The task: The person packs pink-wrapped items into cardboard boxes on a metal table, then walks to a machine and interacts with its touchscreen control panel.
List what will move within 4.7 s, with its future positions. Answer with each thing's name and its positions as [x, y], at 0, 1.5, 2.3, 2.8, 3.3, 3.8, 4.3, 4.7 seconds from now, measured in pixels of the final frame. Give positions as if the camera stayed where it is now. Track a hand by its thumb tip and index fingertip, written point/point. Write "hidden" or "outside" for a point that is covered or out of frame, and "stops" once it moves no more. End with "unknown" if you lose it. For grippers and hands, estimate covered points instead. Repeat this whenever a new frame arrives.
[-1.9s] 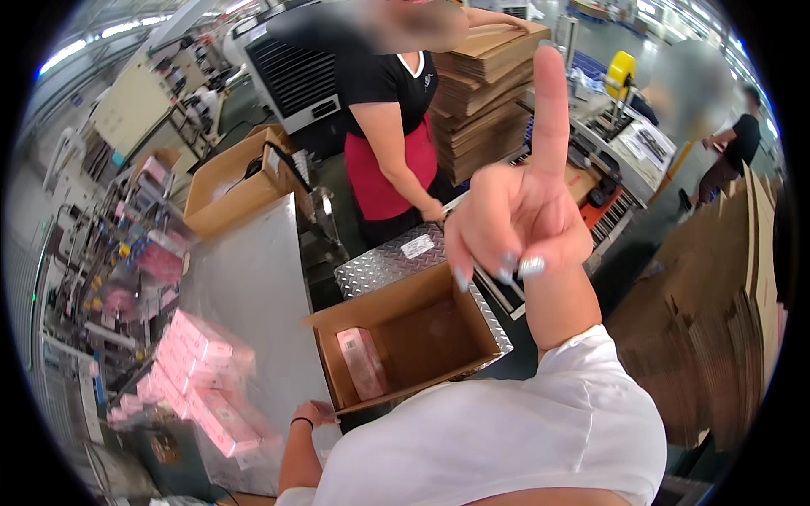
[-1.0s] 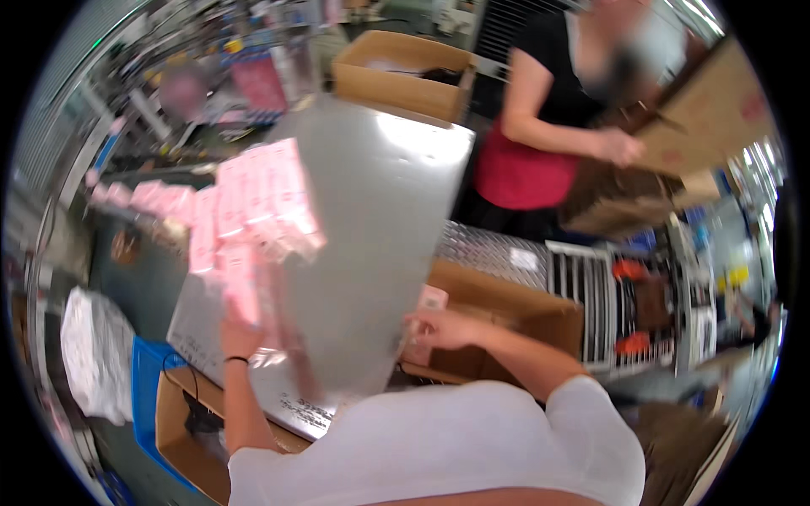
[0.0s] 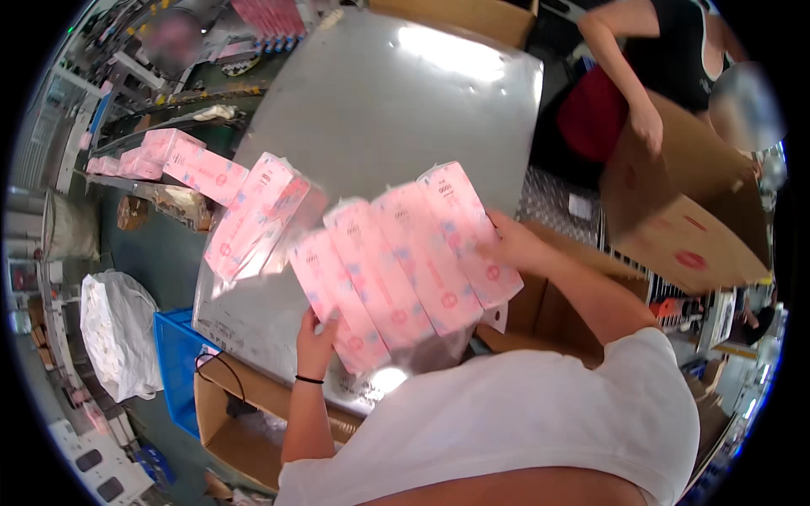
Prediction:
bunch of four pink tissue packs: [405, 266] [577, 306] [551, 302] [551, 302] [551, 302] [551, 302] [551, 302] hidden
bunch of five pink tissue packs: [247, 215] [247, 215] [415, 270] [430, 264] [422, 266] [404, 264] [497, 271] [613, 330]
left hand: [343, 308]/[323, 292] [529, 291]/[532, 269] [383, 267]/[348, 236] [374, 225]/[362, 197] [361, 283]/[358, 262] [296, 233]/[289, 220] [299, 245]/[323, 233] [528, 311]/[518, 286]
right hand: [463, 232]/[473, 201] [556, 309]/[553, 290] [462, 295]/[480, 223] [463, 272]/[498, 206] [468, 272]/[503, 206] [487, 262]/[519, 216] [612, 249]/[579, 236] [638, 345]/[650, 334]

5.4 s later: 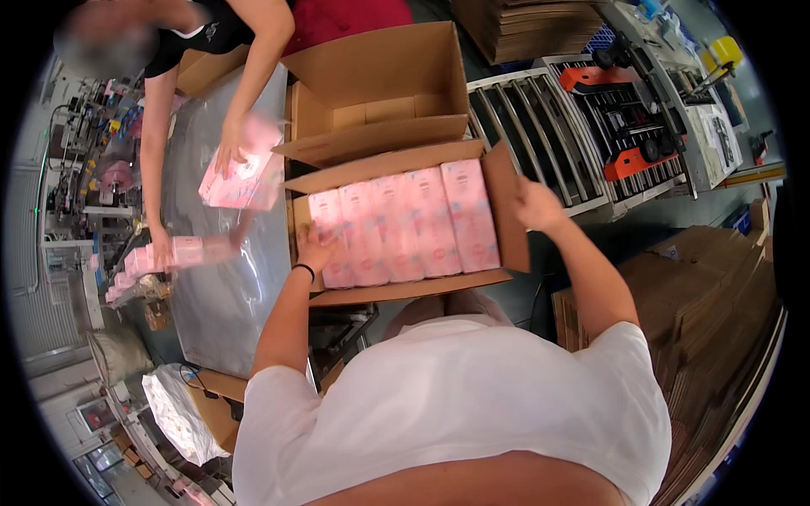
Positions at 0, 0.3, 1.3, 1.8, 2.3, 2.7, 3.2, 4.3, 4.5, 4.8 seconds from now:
cardboard box: [405, 224] [428, 222] [586, 100] [620, 73] [609, 120] [609, 120] [609, 120] hidden hidden hidden
cardboard box: hidden hidden hidden hidden hidden hidden hidden outside outside [396, 300]
left hand: [340, 241]/[312, 221] [357, 247]/[352, 228] [506, 163]/[479, 160] [569, 138]/[563, 140] [424, 272]/[425, 259] [352, 285]/[355, 269] [376, 298]/[381, 274] [371, 265]/[341, 221] [235, 262]/[215, 228] [274, 234]/[257, 216]
right hand: [516, 199]/[517, 184] [497, 215]/[517, 178] [585, 132]/[584, 109] [572, 137]/[575, 100] [584, 209]/[592, 193] unknown

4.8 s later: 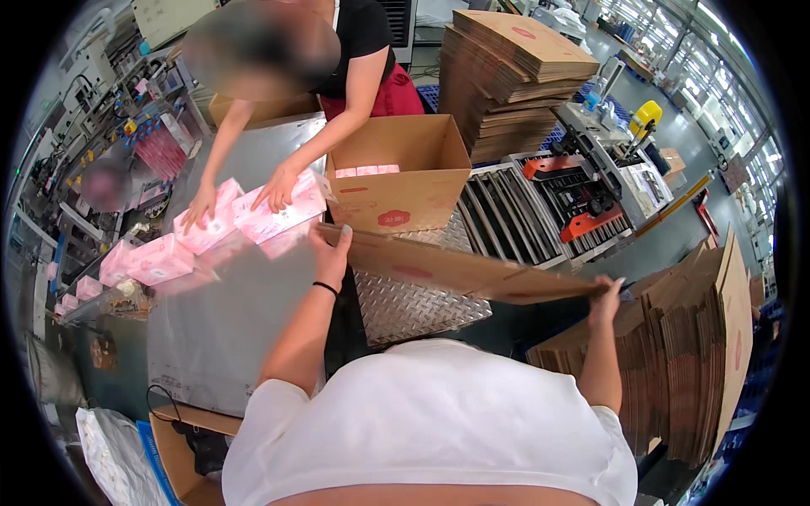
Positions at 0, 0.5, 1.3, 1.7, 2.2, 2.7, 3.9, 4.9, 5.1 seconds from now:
cardboard box: [462, 268] [447, 252] [468, 251] [472, 237] [427, 251] [467, 229] [394, 268] [346, 294] [346, 294]
clear plastic adhesive hooks: hidden hidden hidden hidden hidden hidden hidden [242, 471] [228, 454]
left hand: [348, 228]/[320, 220] [346, 256]/[319, 230] [450, 328]/[446, 321] [464, 276]/[480, 252] [352, 251]/[333, 248] [391, 238]/[369, 234] [321, 429]/[311, 426] [264, 478]/[249, 481] [229, 463]/[209, 468]
right hand: [620, 279]/[604, 277] [599, 246]/[596, 255] [475, 259]/[464, 250] [522, 223]/[525, 195] [510, 251]/[497, 257] [493, 233]/[487, 210] [491, 252]/[501, 246] [419, 220]/[427, 192] [344, 259]/[328, 248]

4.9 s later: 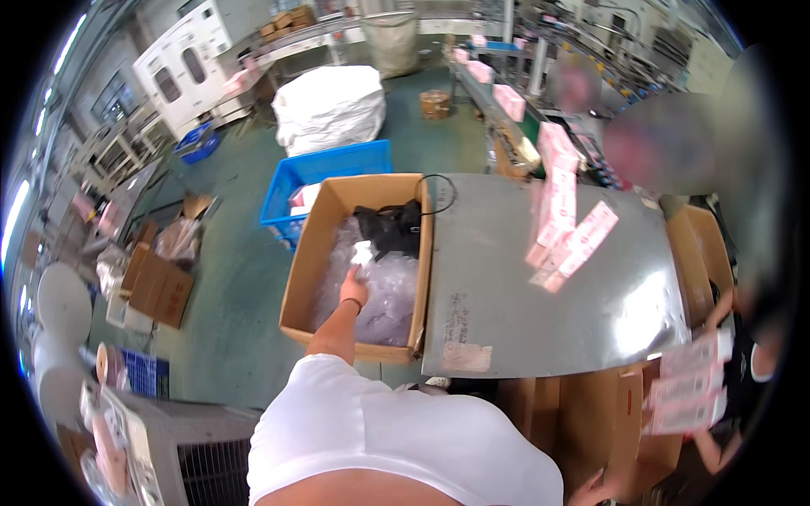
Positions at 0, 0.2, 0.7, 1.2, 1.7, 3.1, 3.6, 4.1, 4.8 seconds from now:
cardboard box: [570, 424] [570, 424] [570, 424] [570, 424] [570, 424] [561, 451] [556, 447] stops
clear plastic adhesive hooks: [362, 254] [389, 255] [568, 330] [587, 406] [540, 464] [537, 454] [537, 454] [537, 454] hidden
left hand: [361, 283]/[358, 266] [392, 267]/[385, 242] [548, 353]/[566, 327] [614, 402]/[625, 377] [587, 379]/[599, 354] [416, 301]/[412, 302] [417, 301]/[414, 303] [415, 303]/[410, 303] [480, 293]/[481, 270]
right hand: [602, 469]/[623, 473] [588, 411]/[598, 395] [562, 348]/[559, 328] [617, 431]/[618, 412] [563, 485]/[575, 478] outside/[537, 503] outside/[538, 503] outside/[538, 503] outside

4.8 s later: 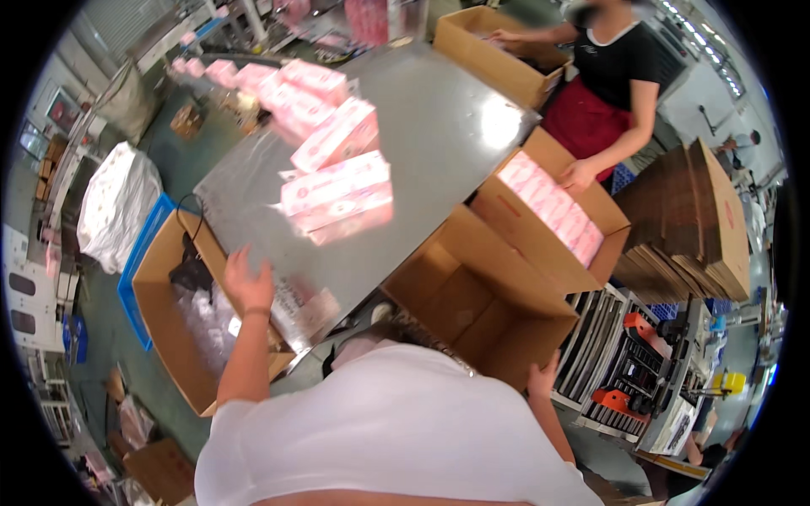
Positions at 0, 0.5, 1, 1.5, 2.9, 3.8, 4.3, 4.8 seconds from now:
bunch of five pink tissue packs: [327, 145] [334, 130] [371, 146] [373, 164] [354, 209] [492, 301] [463, 306] [491, 313]
bunch of three pink tissue packs: hidden hidden hidden hidden [301, 112] [301, 112] [301, 112] [442, 228]
left hand: [265, 263]/[248, 246] [339, 163]/[327, 132] [354, 158]/[353, 142] [340, 126]/[334, 115] [251, 210]/[271, 222] [461, 301]/[447, 273] [477, 245]/[473, 240] [358, 154]/[365, 112]
right hand: [534, 364]/[556, 347] [364, 240]/[357, 255] [411, 167]/[439, 169] [405, 180]/[454, 158] [446, 195]/[431, 210] [491, 335]/[510, 333] [485, 313]/[498, 309] [421, 213]/[462, 189]

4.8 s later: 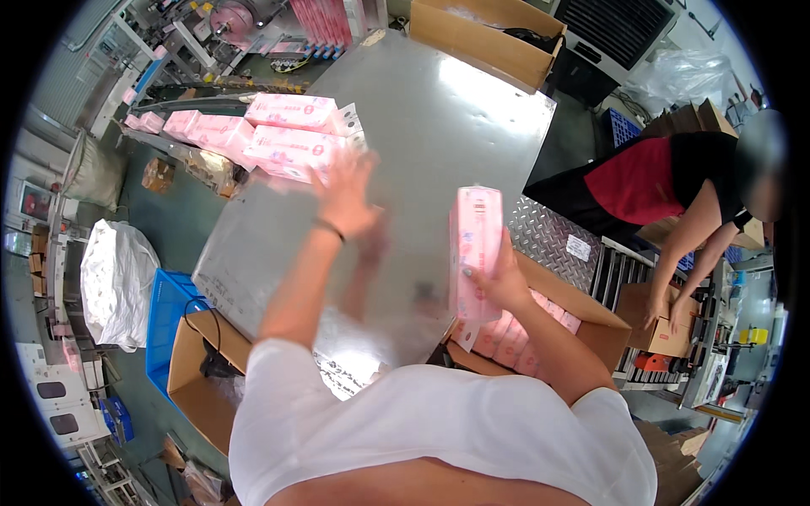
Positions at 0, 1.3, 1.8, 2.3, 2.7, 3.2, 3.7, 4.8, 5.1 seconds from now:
cardboard box: [551, 323] [551, 323] [551, 323] [551, 323] [551, 323] [551, 323] [551, 323] [581, 346] [574, 354]
bunch of three pink tissue packs: [477, 253] [525, 327] [510, 320] [509, 307] [509, 307] [509, 307] [509, 307] [509, 307] hidden
pair of pink tissue packs: hidden [296, 163] [296, 163] [344, 181] [455, 277] [530, 272] [564, 349] [598, 353] hidden
left hand: [376, 210]/[372, 158] [466, 348]/[478, 316] [493, 335]/[510, 309] [368, 202]/[380, 166] [337, 202]/[327, 189] [475, 335]/[487, 301] [542, 352]/[543, 335] [546, 381]/[550, 349] [533, 337]/[515, 304]
right hand: [470, 269]/[507, 228] [568, 350]/[551, 337] [540, 319]/[523, 326] [535, 296]/[535, 280] [456, 283]/[469, 251] [535, 335]/[541, 295] [561, 354]/[565, 342] [610, 342]/[624, 319] [586, 383]/[604, 368]

